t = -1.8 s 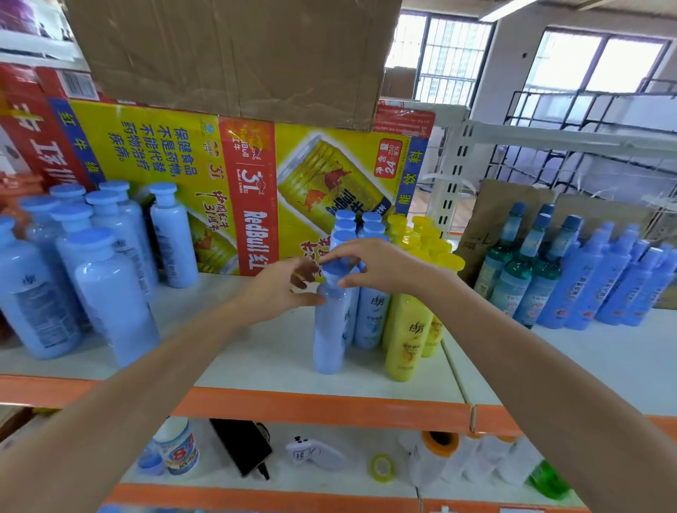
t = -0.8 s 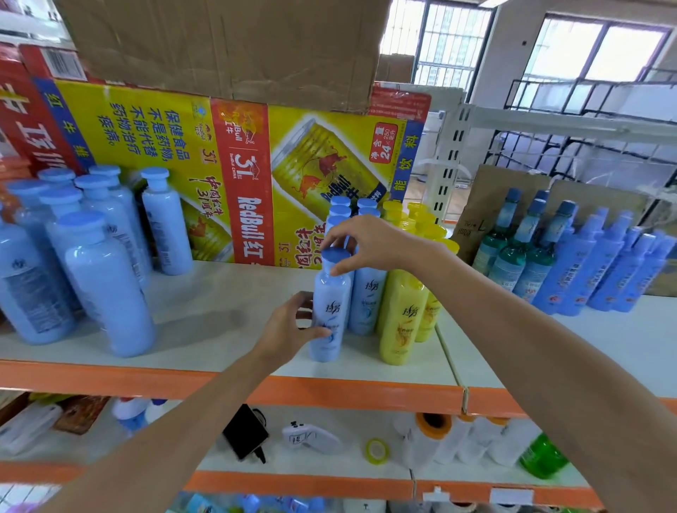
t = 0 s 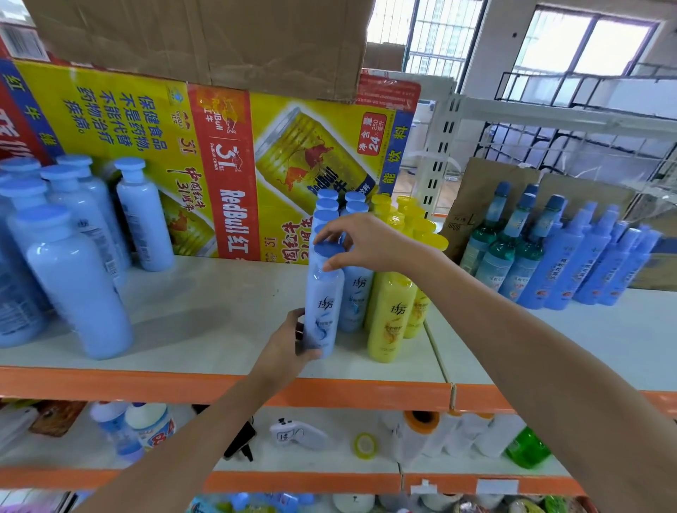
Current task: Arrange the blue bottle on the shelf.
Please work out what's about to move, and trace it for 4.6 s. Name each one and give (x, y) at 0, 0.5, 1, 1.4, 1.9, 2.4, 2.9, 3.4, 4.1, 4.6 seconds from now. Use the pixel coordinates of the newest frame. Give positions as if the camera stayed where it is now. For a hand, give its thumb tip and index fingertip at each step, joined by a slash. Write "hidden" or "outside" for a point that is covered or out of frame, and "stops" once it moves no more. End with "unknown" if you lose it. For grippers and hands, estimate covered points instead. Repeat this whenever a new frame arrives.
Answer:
large light blue bottle: (78, 286) (78, 286) (78, 286) (78, 286) (78, 286) (78, 286) (78, 286) (75, 288) (231, 260) (241, 257)
large light blue bottle: (25, 217) (25, 217) (25, 217) (25, 217) (25, 217) (25, 217) (25, 217) outside (136, 235) (151, 225)
left hand: (320, 350)/(312, 311) (316, 350)/(318, 311) (318, 351)/(317, 310) (304, 333)/(293, 292) (210, 260)/(217, 225) (67, 220)/(79, 197) (24, 210)/(42, 179) (48, 203)/(69, 185) (181, 204)/(201, 190) (198, 238)/(179, 198)
right hand: (320, 266)/(313, 243) (317, 267)/(311, 245) (318, 268)/(312, 243) (349, 262)/(342, 224) (323, 248)/(314, 207) (189, 225)/(185, 183) (41, 238)/(38, 193) (39, 236)/(40, 207) (222, 215)/(213, 194) (209, 248)/(254, 214)

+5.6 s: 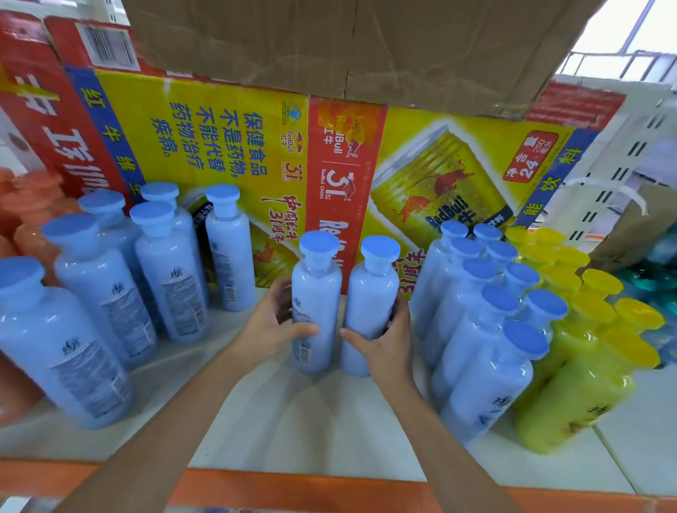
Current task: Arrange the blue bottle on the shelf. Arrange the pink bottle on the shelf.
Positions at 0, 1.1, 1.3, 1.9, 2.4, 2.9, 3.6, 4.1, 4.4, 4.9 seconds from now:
large light blue bottle: (369, 307) (369, 306) (368, 307) (366, 304) (363, 307) (374, 295) (406, 265) stops
large light blue bottle: (315, 304) (318, 299) (319, 297) (317, 295) (315, 299) (328, 286) (368, 261) stops
left hand: (325, 336)/(309, 283) (325, 349)/(311, 295) (328, 342)/(312, 298) (315, 335)/(320, 298) (336, 247)/(335, 221) (348, 235)/(351, 205) (385, 217)/(385, 193) (379, 228)/(371, 199) (379, 268)/(361, 231) (379, 266)/(365, 230)
right hand: (334, 333)/(375, 293) (342, 347)/(364, 310) (345, 351)/(364, 312) (342, 341)/(362, 296) (356, 259)/(362, 226) (373, 252)/(374, 222) (410, 230)/(413, 205) (413, 227)/(416, 198) (406, 229)/(408, 205) (409, 228)/(412, 205)

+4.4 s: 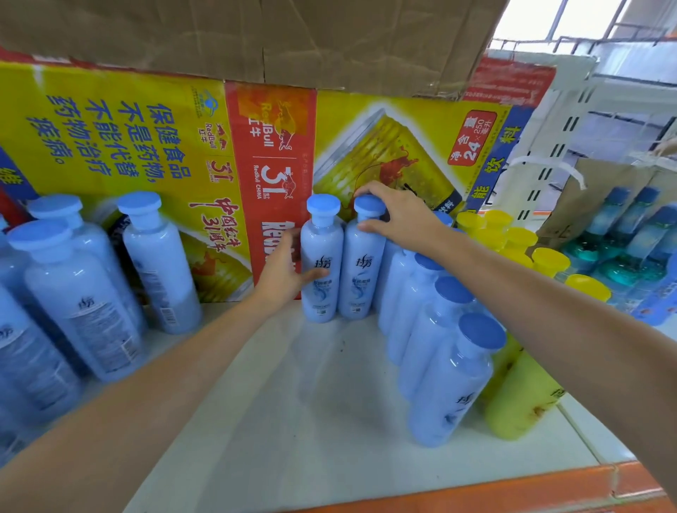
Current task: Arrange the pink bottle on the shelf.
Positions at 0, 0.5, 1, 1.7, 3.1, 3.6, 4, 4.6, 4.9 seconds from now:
large light blue bottle: (362, 261) (364, 260) (363, 262) (366, 206) stops
large light blue bottle: (322, 261) (324, 261) (324, 262) (328, 214) stops
large light blue bottle: (162, 265) (162, 265) (162, 265) (162, 265) (179, 281) (308, 294) (360, 298) stops
large light blue bottle: (83, 304) (83, 304) (83, 304) (83, 304) (71, 308) (239, 296) (303, 301) (308, 301) (310, 303)
left hand: (331, 269)/(310, 230) (332, 265)/(313, 229) (330, 267)/(308, 241) (222, 244)/(220, 215) (103, 238)/(117, 204) (259, 239)/(272, 214) (317, 247)/(336, 224) (318, 250)/(338, 225) (334, 244)/(324, 219)
right hand: (355, 224)/(355, 198) (359, 222)/(359, 198) (357, 225)/(361, 195) (325, 226)/(312, 182) (158, 224)/(143, 208) (301, 235)/(285, 216) (357, 253)/(337, 236) (364, 253)/(341, 235) (342, 237)/(355, 213)

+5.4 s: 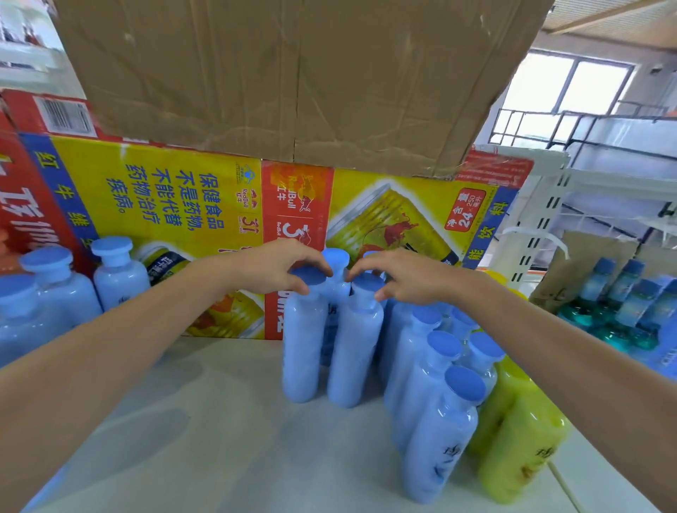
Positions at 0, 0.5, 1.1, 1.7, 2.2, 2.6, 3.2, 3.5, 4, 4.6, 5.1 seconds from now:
large light blue bottle: (357, 343) (349, 342) (353, 341) (360, 342) (373, 336) stops
large light blue bottle: (304, 337) (303, 333) (304, 336) (310, 338) (330, 334) (334, 338) (336, 340) (336, 340) (341, 344) stops
left hand: (312, 288)/(335, 272) (326, 289)/(321, 271) (314, 291)/(340, 274) (340, 289)/(337, 273) (356, 287)/(352, 269) (356, 295)/(355, 268) (347, 305)/(352, 264) (344, 322)/(344, 266) (318, 290)/(330, 271) (346, 294)/(343, 269) (345, 298)/(339, 270)
right hand: (372, 297)/(342, 279) (337, 294)/(348, 276) (366, 298)/(340, 283) (360, 292)/(361, 275) (367, 286)/(370, 270) (365, 284)/(373, 271) (365, 284)/(375, 268) (372, 305)/(370, 269) (375, 301)/(378, 271) (371, 303)/(370, 271) (372, 301)/(371, 271)

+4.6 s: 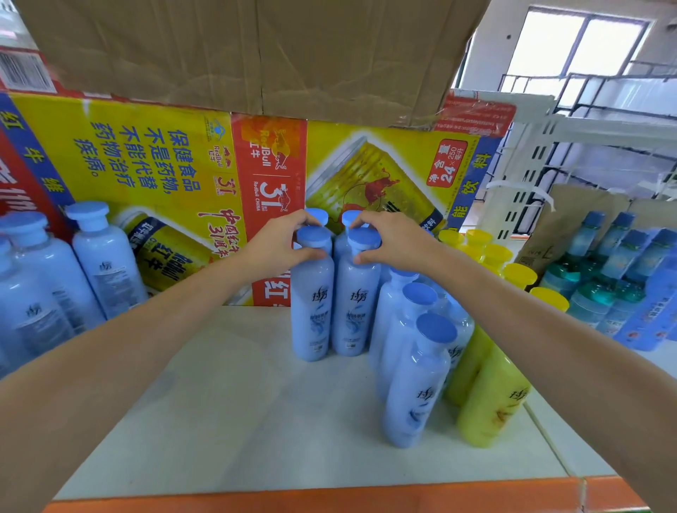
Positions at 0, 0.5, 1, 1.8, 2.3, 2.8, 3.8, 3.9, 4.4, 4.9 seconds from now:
large light blue bottle: (355, 295) (355, 295) (354, 297) (354, 299) (353, 301) (348, 303) (342, 245) stops
large light blue bottle: (312, 296) (313, 294) (313, 295) (314, 294) (313, 294) (314, 297) (317, 259) stops
large light blue bottle: (109, 264) (109, 264) (109, 264) (109, 264) (109, 264) (109, 264) (128, 275) (131, 275) (144, 277) (235, 299)
large light blue bottle: (55, 277) (55, 277) (55, 277) (55, 277) (55, 277) (55, 277) (72, 271) (72, 270) (76, 268) (148, 298)
left hand: (324, 252)/(322, 228) (324, 256)/(317, 229) (320, 290)/(311, 242) (323, 333)/(307, 288) (322, 334)/(307, 291) (318, 328)/(306, 289) (52, 229)/(53, 219) (58, 233)/(59, 218) (63, 230)/(61, 207) (152, 243)/(166, 214)
right hand: (350, 260)/(350, 229) (351, 258)/(351, 229) (348, 258)/(351, 224) (345, 255)/(352, 223) (343, 256)/(349, 223) (339, 247)/(346, 211) (83, 235)/(75, 194) (79, 232)/(74, 200) (97, 230)/(91, 203) (195, 246)/(194, 216)

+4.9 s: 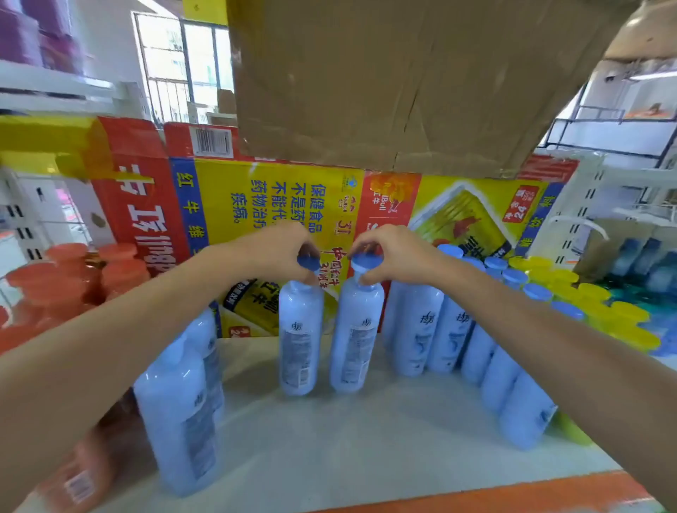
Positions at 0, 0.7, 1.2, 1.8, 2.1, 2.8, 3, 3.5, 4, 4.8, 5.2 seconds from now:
large light blue bottle: (357, 327) (465, 346) (473, 351) (476, 354) (475, 353) (475, 353) (485, 342) (482, 341) (479, 342) stops
large light blue bottle: (300, 328) (430, 349) (442, 350) (445, 355) (453, 356) (449, 351) (459, 346) (459, 344) (458, 344) (450, 346) (449, 345)
left hand: (323, 279)/(319, 254) (448, 305)/(445, 282) (448, 307)/(449, 283) (456, 303)/(437, 282) (453, 306)/(458, 286) (457, 300)/(451, 280) (463, 300)/(469, 280) (460, 300)/(473, 281) (462, 300)/(475, 283) (455, 307)/(454, 278) (455, 307)/(450, 277)
right hand: (356, 280)/(346, 255) (468, 308)/(452, 286) (482, 315)/(466, 298) (469, 308)/(473, 291) (479, 312)/(459, 294) (481, 310)/(460, 292) (490, 300)/(470, 284) (488, 302)/(469, 287) (484, 302)/(465, 286) (477, 309)/(461, 282) (478, 308)/(462, 282)

